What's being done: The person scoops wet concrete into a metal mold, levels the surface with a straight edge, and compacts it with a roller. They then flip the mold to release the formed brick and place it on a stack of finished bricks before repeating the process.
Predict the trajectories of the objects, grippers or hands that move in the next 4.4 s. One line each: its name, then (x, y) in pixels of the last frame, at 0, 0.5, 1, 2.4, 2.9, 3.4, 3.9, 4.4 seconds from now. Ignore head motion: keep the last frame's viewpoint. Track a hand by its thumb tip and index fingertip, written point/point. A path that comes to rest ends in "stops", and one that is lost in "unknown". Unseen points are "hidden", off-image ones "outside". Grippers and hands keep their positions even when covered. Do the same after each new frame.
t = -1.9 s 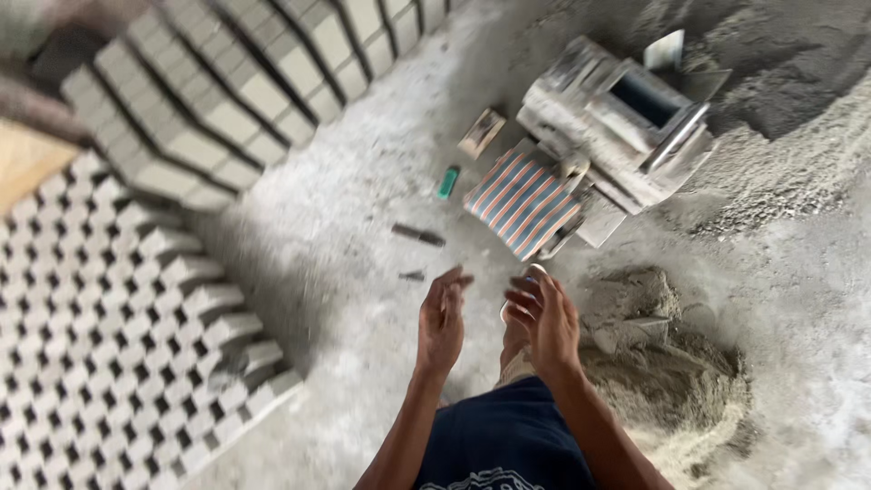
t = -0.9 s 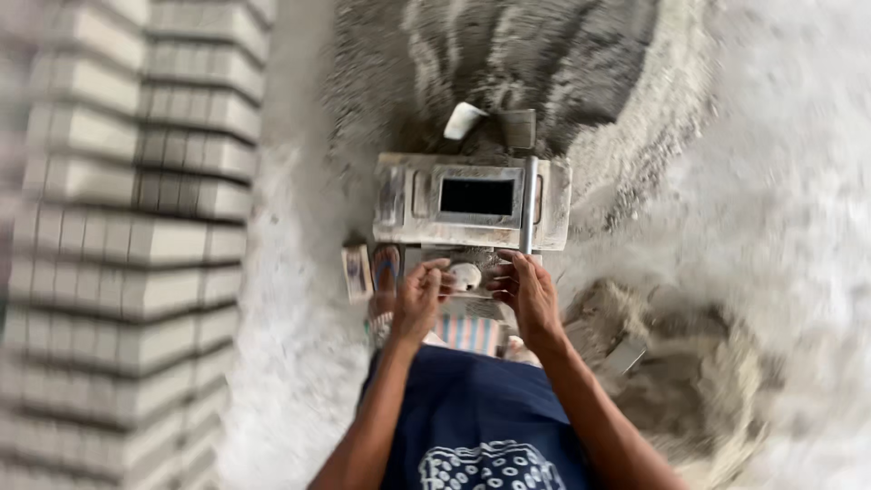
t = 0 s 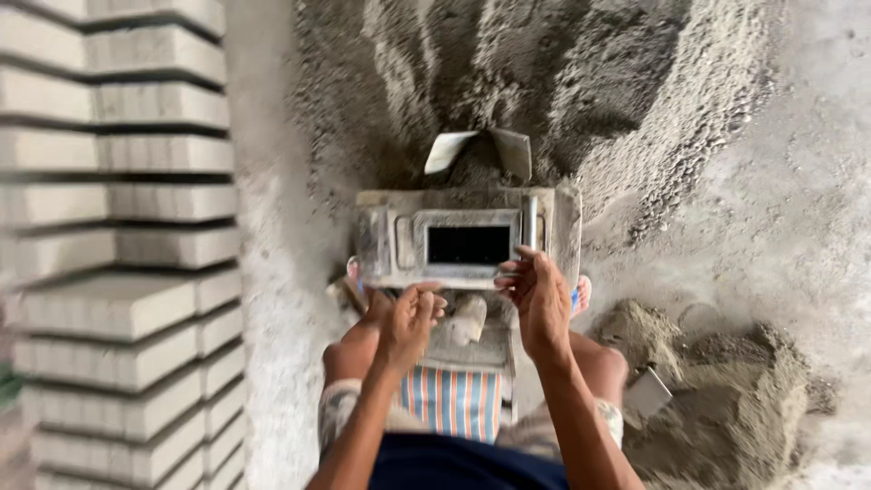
pale metal scraper plate: (448, 151) (448, 151) (448, 151) outside outside (458, 88) (395, 125) (426, 129)
gray metal scraper plate: (512, 152) (512, 152) (512, 152) (634, 34) outside (503, 96) (527, 113) (515, 120)
left hand: (429, 300)/(441, 295) (443, 238)/(454, 232) (447, 287)/(454, 276) (481, 14)/outside outside (440, 109)/(441, 106) (399, 142)/(398, 142) (426, 154)/(428, 156)
right hand: (544, 262)/(519, 254) (503, 239)/(487, 231) (506, 307)/(488, 292) (643, 38)/(636, 50) (638, 3)/(636, 4) (515, 114)/(513, 111) (525, 139)/(529, 135) (512, 134)/(510, 151)

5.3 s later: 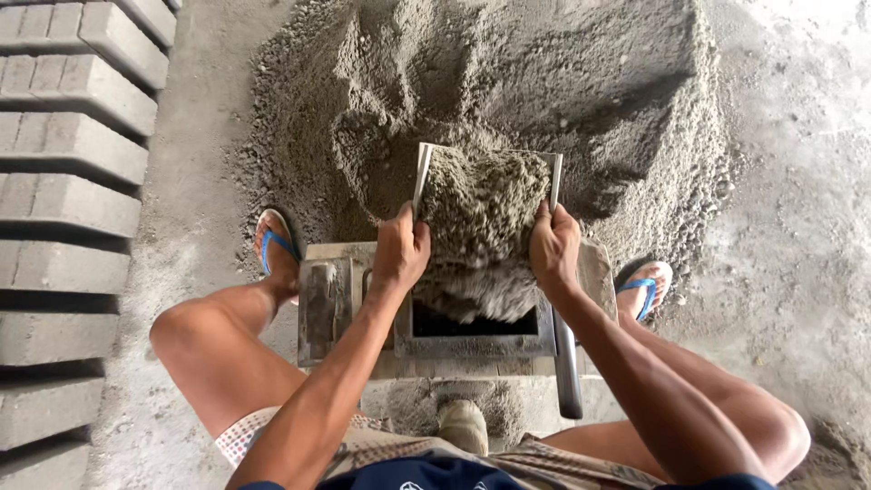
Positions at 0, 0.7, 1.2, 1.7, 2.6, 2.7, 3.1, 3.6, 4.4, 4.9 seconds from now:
pale metal scraper plate: (419, 188) (467, 238) (406, 184) (385, 223) (437, 257) (472, 264) (446, 249) (433, 270) (344, 301) (472, 162)
gray metal scraper plate: (554, 191) (521, 259) (487, 223) (450, 219) (531, 295) (500, 373) (528, 304) (524, 288) (606, 338) (499, 164)
left hand: (420, 231)/(423, 221) (443, 261)/(450, 254) (403, 219)/(394, 202) (387, 255)/(376, 246) (425, 304)/(425, 287) (440, 290)/(455, 276) (428, 287)/(447, 264) (444, 332)/(427, 304) (346, 333)/(333, 320) (457, 189)/(454, 186)
right hand: (546, 212)/(537, 235) (560, 294)/(538, 288) (509, 246)/(502, 243) (463, 229)/(471, 230) (561, 331)/(541, 299) (540, 350)/(519, 335) (539, 315)/(517, 303) (544, 333)/(527, 315) (604, 356)/(603, 373) (516, 194)/(521, 181)

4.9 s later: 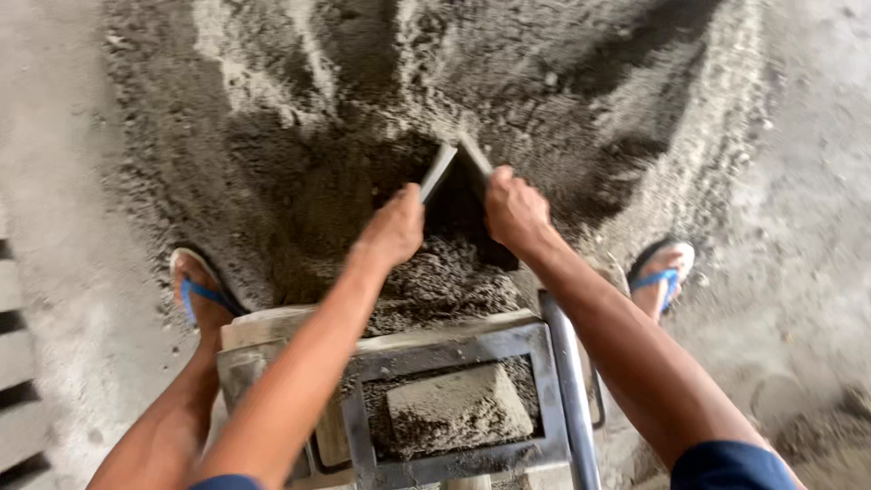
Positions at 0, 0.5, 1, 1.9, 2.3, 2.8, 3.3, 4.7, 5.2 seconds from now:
pale metal scraper plate: (434, 177) (412, 207) stops
gray metal scraper plate: (475, 163) (498, 187) stops
wooden tamper block with handle: outside outside outside outside outside (464, 457) (467, 401) (414, 417) (418, 423)
steel pipe roller: (572, 402) (572, 402) (572, 402) (572, 402) (572, 402) (569, 412) (644, 466) outside (503, 469)
rectangular metal brick mold: (453, 406) (461, 395) (436, 420) stops
left hand: (419, 213)/(414, 204) (318, 380)/(322, 390) (177, 428)/(186, 423) outside outside (519, 485)/(501, 423) (510, 427)/(493, 393) (411, 460)/(391, 381) (408, 473)/(387, 385)
right hand: (502, 197)/(507, 177) (607, 355)/(600, 346) (540, 360)/(539, 356) outside (538, 453)/(542, 430) (574, 464)/(604, 446) (632, 485)/outside outside outside

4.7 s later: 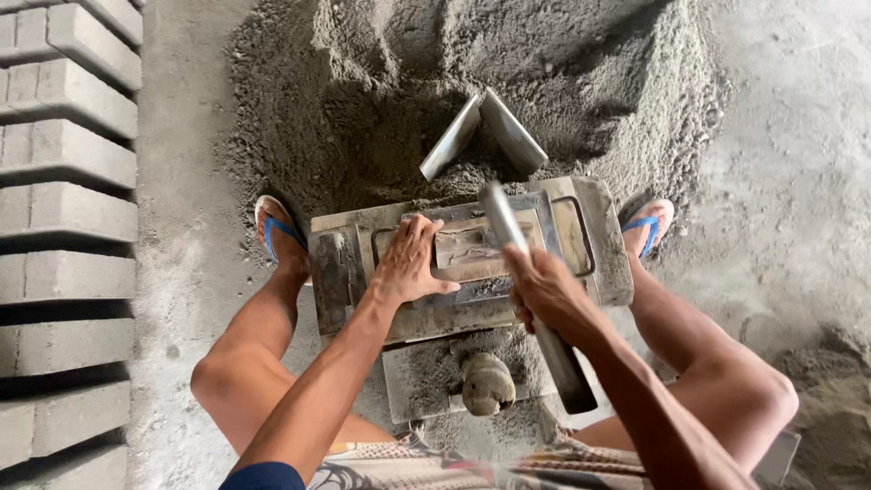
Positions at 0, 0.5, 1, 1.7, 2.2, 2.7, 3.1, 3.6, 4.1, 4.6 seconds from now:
wooden tamper block with handle: (460, 249) (463, 250) (472, 250) (459, 252) (470, 247) (469, 244) (481, 241) (484, 238) (182, 313) (277, 411)
steel pipe roller: (536, 297) (532, 265) (519, 302) (498, 271) (518, 286) (522, 319) (581, 256) (566, 243) stops
left hand: (457, 290)/(443, 226) (454, 297)/(440, 230) (460, 295)/(440, 229) (446, 295)/(435, 228) (456, 295)/(441, 227) (457, 292)/(437, 226) (511, 271)/(494, 227) (500, 262)/(491, 225) (227, 320)/(187, 288) (281, 404)/(263, 394)
right hand: (511, 245)/(511, 275) (513, 260)/(515, 282) (505, 259)/(500, 287) (479, 257)/(485, 278) (514, 254)/(504, 279) (524, 287)/(512, 315) (596, 242)/(596, 259) (545, 230)/(532, 224) (194, 292)/(202, 290) (210, 380)/(188, 369)

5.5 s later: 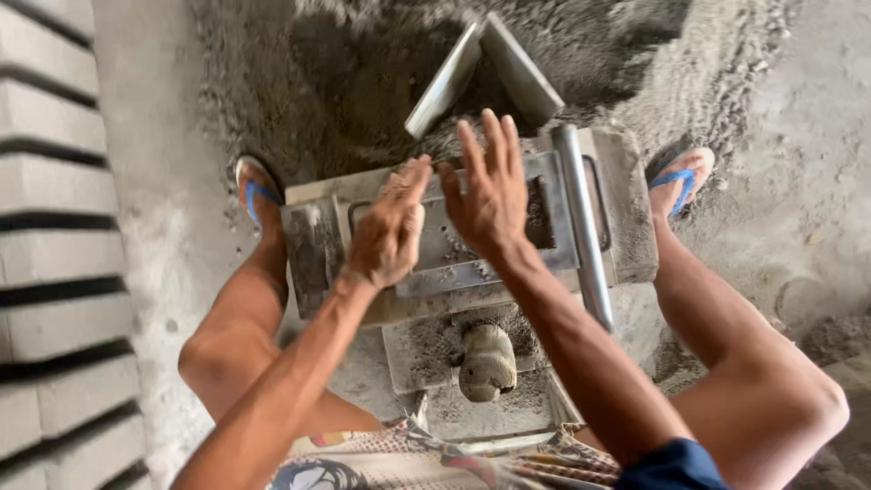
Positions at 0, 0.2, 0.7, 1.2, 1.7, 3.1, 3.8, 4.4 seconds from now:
flat silver leveling plate: hidden hidden hidden (632, 413) (749, 458) (590, 202) (554, 208) (530, 152)
left hand: (424, 212)/(437, 170) (634, 233)/(653, 181) outside/(854, 403) (848, 422)/(800, 398) outside (361, 232)/(364, 189) (425, 226)/(422, 188) (426, 225)/(426, 186)
right hand: (459, 174)/(471, 133) (736, 209)/(754, 184) (761, 422)/(757, 426) (627, 418)/(613, 423) (717, 452)/(720, 464) (622, 194)/(643, 166) (555, 216)/(585, 150) (548, 170)/(559, 150)

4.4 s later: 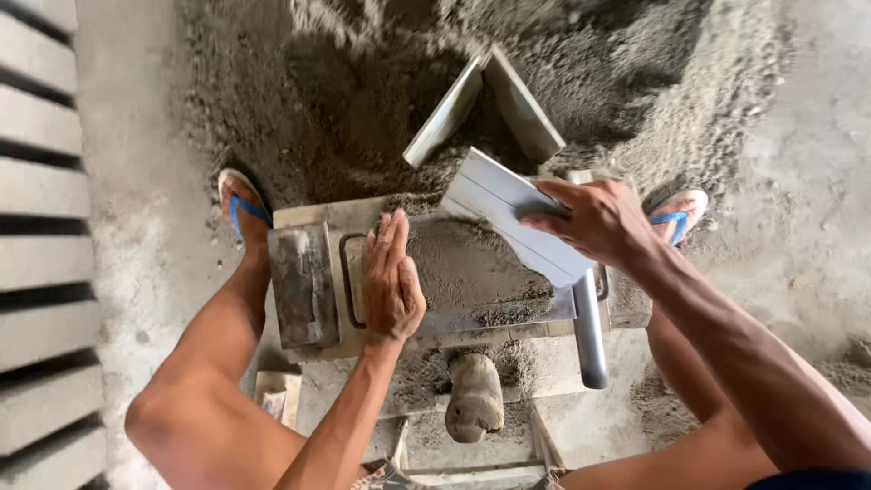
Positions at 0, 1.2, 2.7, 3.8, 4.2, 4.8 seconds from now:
flat silver leveling plate: (517, 218) (559, 288) (476, 310) outside outside hidden
left hand: (407, 272)/(409, 230) (412, 283)/(410, 243) (378, 303)/(385, 256) (836, 423)/(838, 400) (678, 231)/(691, 220) (508, 195)/(523, 176)
right hand: (535, 221)/(547, 201) (553, 295)/(590, 297) (486, 307)/(525, 272) (817, 482)/(854, 466) (628, 346)/(633, 308) (608, 183)/(604, 178)

